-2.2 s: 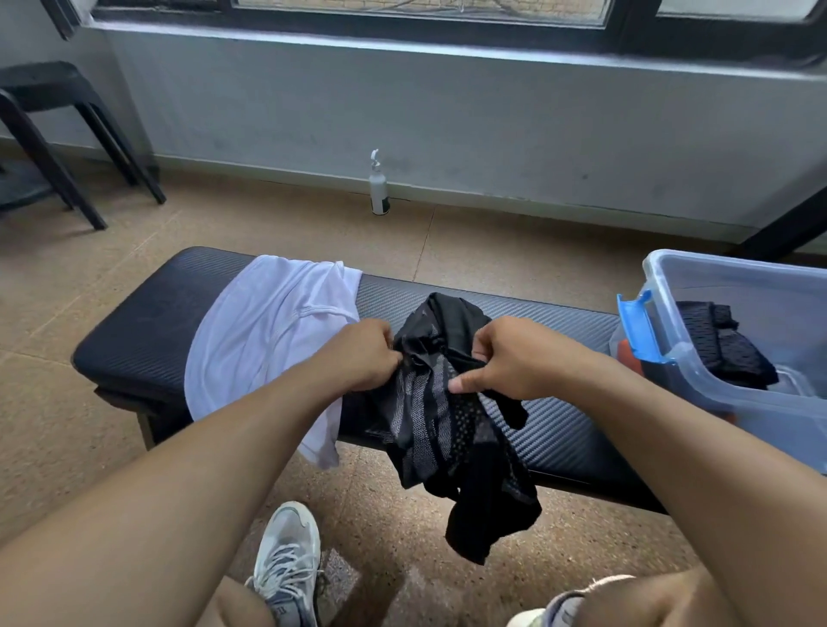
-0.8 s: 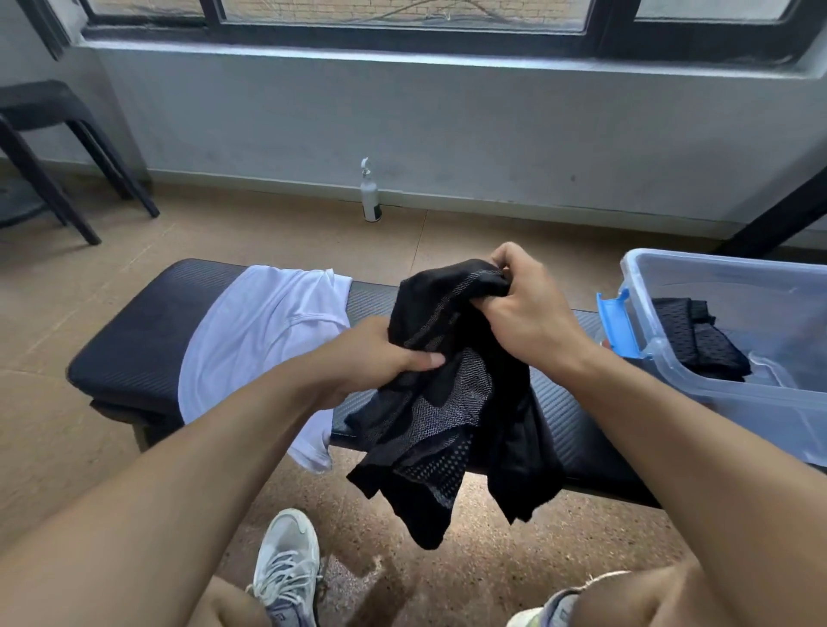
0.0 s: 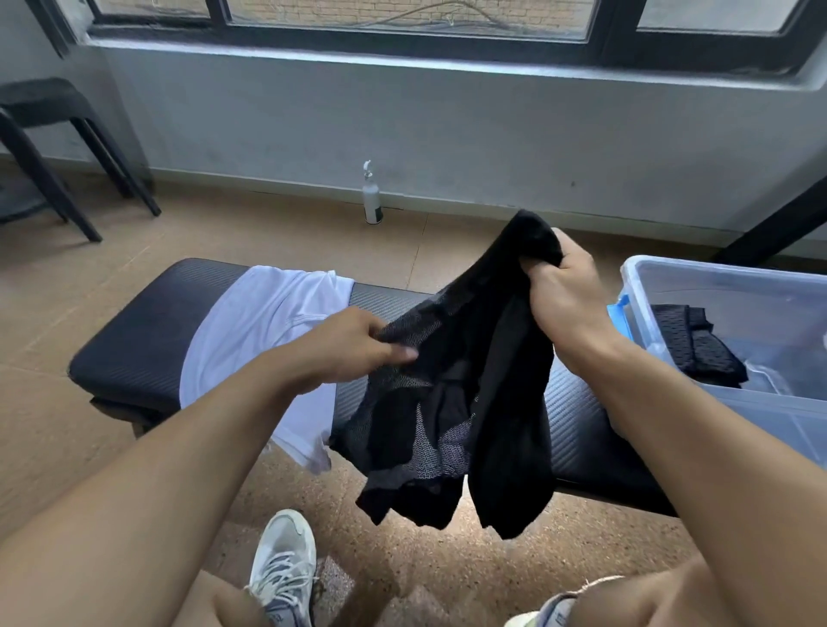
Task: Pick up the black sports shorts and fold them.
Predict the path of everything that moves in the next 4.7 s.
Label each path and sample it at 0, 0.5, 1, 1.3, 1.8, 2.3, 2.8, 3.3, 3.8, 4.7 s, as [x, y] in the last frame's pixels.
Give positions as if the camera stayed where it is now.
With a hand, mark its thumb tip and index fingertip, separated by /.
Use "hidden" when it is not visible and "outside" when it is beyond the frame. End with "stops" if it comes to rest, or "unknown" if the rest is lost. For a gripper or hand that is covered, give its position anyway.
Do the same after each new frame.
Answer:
black sports shorts: [463, 388] [435, 368] [475, 371] [478, 361] [448, 365] [443, 343] [432, 374] [418, 386] [413, 396] [423, 386]
left hand: [415, 353]/[395, 368] [373, 257]/[380, 274] [404, 388]/[394, 381] [402, 322]/[383, 308] [363, 277]/[359, 291] [316, 222]/[321, 245] [388, 260]/[383, 292] [407, 290]/[383, 287] [423, 286]/[408, 283] [399, 259]/[419, 283]
right hand: [523, 253]/[512, 259] [455, 284]/[480, 269] [465, 276]/[470, 286] [469, 273]/[465, 262] [484, 277]/[493, 279] [511, 229]/[494, 260] [483, 288]/[479, 287] [425, 318]/[424, 292] [459, 317]/[434, 288] [438, 319]/[459, 315]

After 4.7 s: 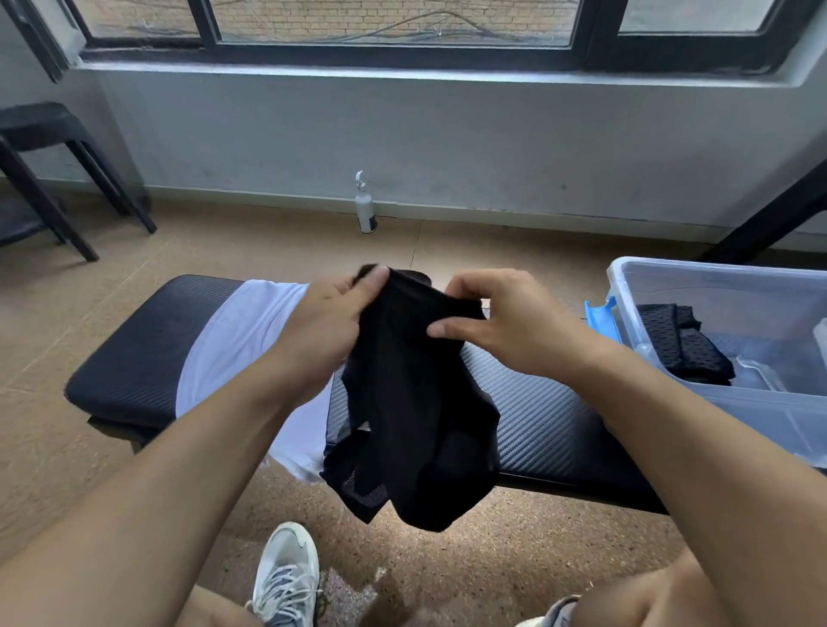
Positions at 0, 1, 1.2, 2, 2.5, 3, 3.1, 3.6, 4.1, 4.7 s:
black sports shorts: [413, 394] [391, 378] [398, 382] [500, 369] [453, 365] [476, 115] [477, 199] [449, 454] [427, 409] [423, 397]
left hand: [386, 270]/[407, 293] [273, 253]/[291, 279] [286, 257]/[301, 272] [308, 150]/[346, 184] [303, 128]/[323, 153] outside [264, 87]/[294, 111] [304, 460]/[284, 490] [330, 314]/[326, 339] [336, 311]/[336, 317]
right hand: [426, 328]/[447, 323] [503, 277]/[497, 269] [532, 275]/[509, 271] [799, 178]/[819, 127] [611, 199]/[627, 192] outside [639, 168]/[666, 121] [565, 565]/[569, 556] [537, 338]/[524, 327] [529, 335]/[520, 331]

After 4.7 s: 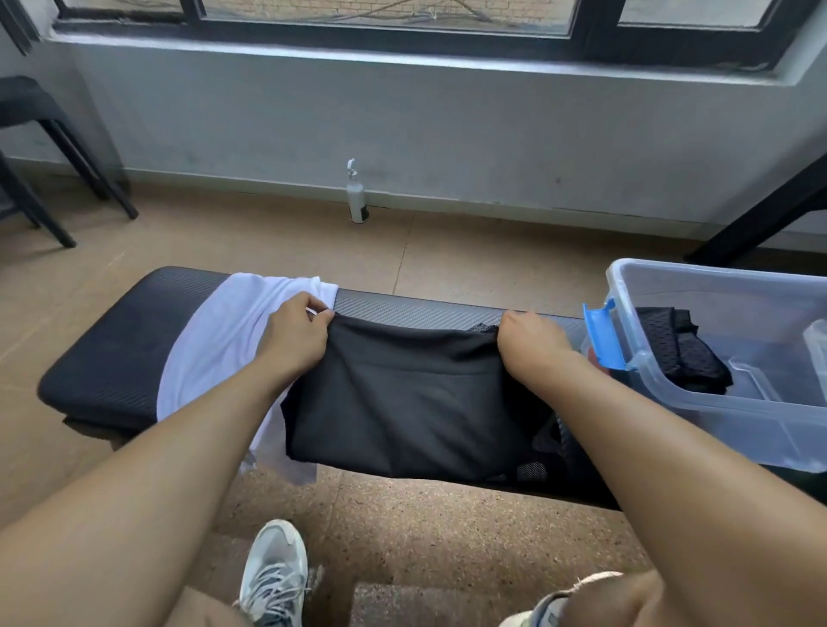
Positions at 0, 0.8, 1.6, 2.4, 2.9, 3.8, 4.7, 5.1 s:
black sports shorts: [416, 398] [410, 402] [419, 397] [432, 409] [405, 420] [409, 402] [422, 419] [421, 421]
left hand: [326, 308]/[326, 315] [311, 318]/[298, 326] [337, 303]/[340, 302] [430, 366]/[406, 322] [440, 350]/[432, 329] [382, 395]/[389, 370] [378, 369]/[361, 354] [385, 404]/[354, 397]
right hand: [525, 336]/[516, 331] [476, 343]/[486, 321] [488, 329]/[493, 330] [489, 364]/[493, 358] [459, 366]/[428, 378] [458, 427]/[463, 419] [480, 408]/[470, 346] [450, 406]/[467, 315]

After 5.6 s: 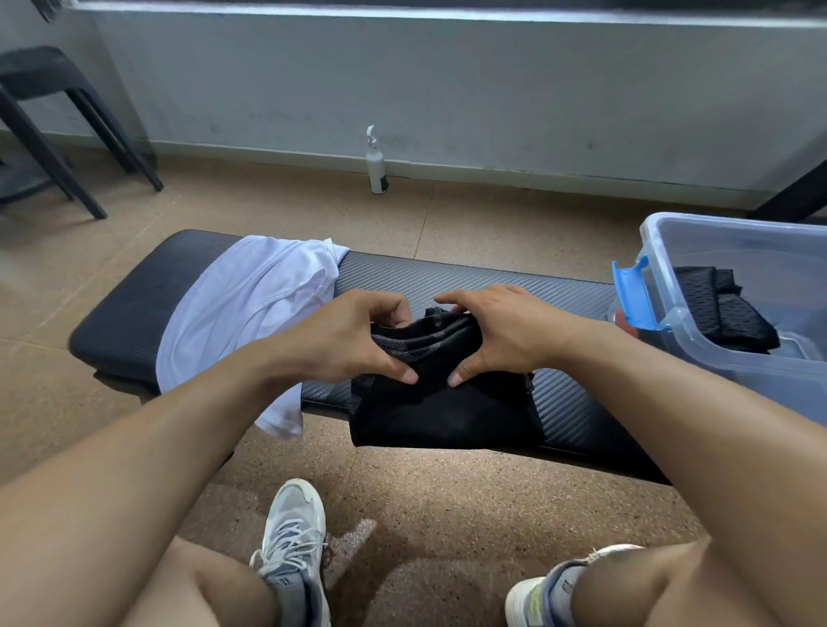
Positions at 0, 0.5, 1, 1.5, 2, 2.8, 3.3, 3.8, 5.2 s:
black sports shorts: [437, 385] [435, 278] [441, 370] [448, 360] [443, 358] [460, 360] [444, 346] [435, 360] [451, 370]
left hand: [411, 382]/[391, 342] [406, 295]/[391, 273] [407, 387]/[386, 357] [403, 343]/[378, 356] [407, 335]/[370, 336] [444, 313]/[414, 296] [410, 281]/[368, 258] [435, 302]/[380, 285] [442, 326]/[412, 355]
right hand: [444, 381]/[437, 297] [474, 279]/[479, 260] [497, 388]/[485, 369] [513, 339]/[495, 315] [511, 338]/[498, 311] [461, 336]/[479, 326] [463, 336]/[474, 328] [461, 369]/[490, 344] [476, 384]/[460, 328]

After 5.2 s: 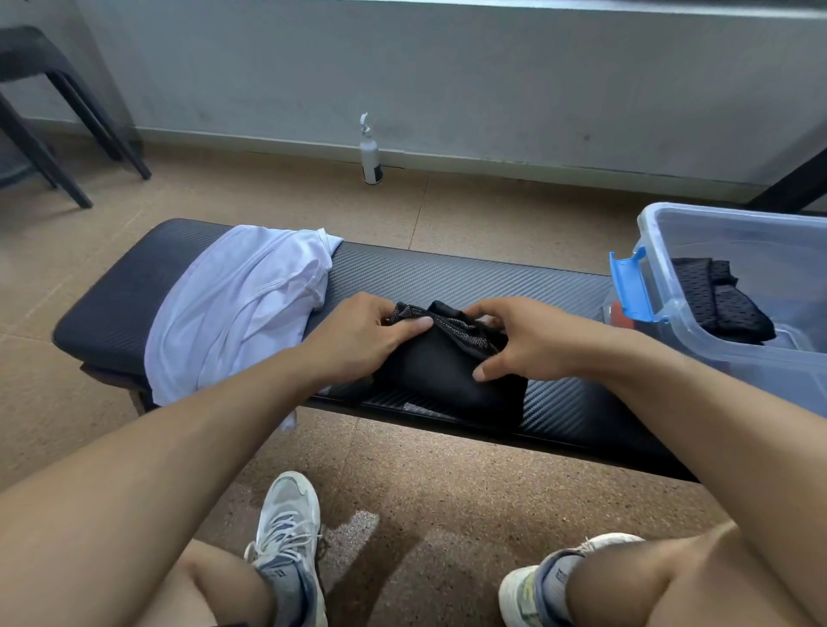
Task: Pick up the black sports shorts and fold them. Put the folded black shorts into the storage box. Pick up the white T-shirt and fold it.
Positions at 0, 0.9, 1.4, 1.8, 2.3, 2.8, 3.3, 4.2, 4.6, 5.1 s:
black sports shorts: [446, 362] [447, 368] [603, 223] outside [770, 316] [778, 327] [753, 323] [763, 315] stops
white T-shirt: [240, 310] [240, 310] [240, 310] [240, 310] [240, 310] [240, 310] [240, 310] [240, 310] [219, 304] [187, 301]
left hand: [438, 317]/[407, 347] [423, 337]/[427, 313] [565, 188]/[515, 117] [790, 300]/[735, 233] [761, 315]/[676, 347] [771, 314]/[712, 342] [772, 315]/[718, 336] [470, 292]/[462, 254] [308, 303]/[272, 289] [353, 248]/[352, 256]
right hand: [471, 376]/[456, 320] [441, 341]/[421, 311] [622, 194]/[627, 135] outside [797, 315]/[822, 335] [795, 323]/[775, 298] [783, 373]/[754, 317] [493, 216]/[476, 172] [406, 305]/[390, 269] [402, 319]/[398, 252]

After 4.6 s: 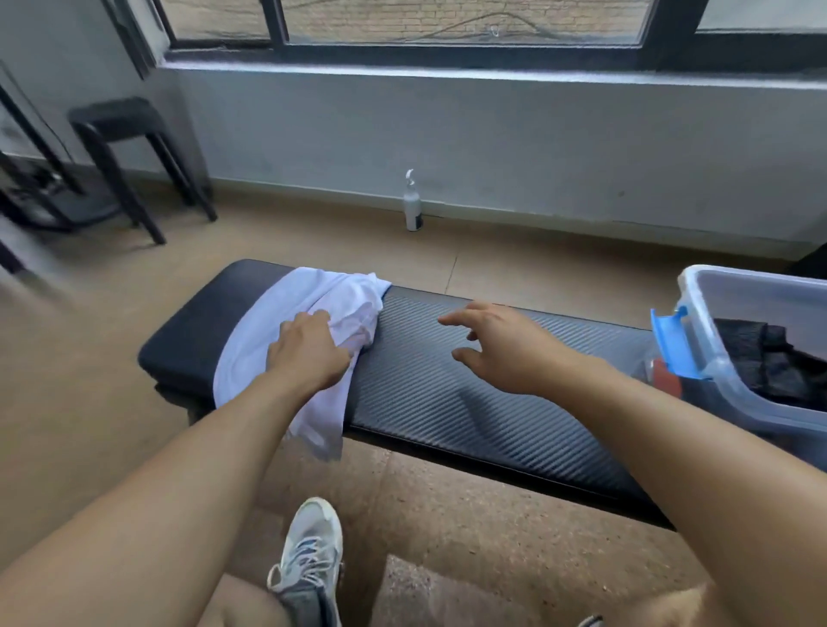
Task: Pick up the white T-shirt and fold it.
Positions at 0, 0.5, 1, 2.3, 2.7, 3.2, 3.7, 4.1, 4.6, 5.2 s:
white T-shirt: [295, 339] [293, 339] [381, 357] [408, 392] [420, 402] [422, 396] [426, 396] [438, 407] [450, 428] [454, 378]
left hand: [361, 340]/[328, 326] [408, 294]/[407, 302] [487, 328]/[458, 321] [466, 304]/[454, 326] [417, 294]/[410, 316] [409, 284]/[404, 303] [414, 289]/[409, 303] [429, 319]/[416, 328] [422, 364]/[399, 358] [378, 258]/[385, 260]
right hand: [452, 348]/[438, 314] [448, 361]/[447, 299] [527, 282]/[517, 296] [472, 353]/[514, 362] [489, 419]/[515, 409] [501, 393]/[522, 385] [501, 416]/[527, 411] [539, 441]/[562, 401] [557, 390]/[566, 396] [552, 306]/[588, 306]

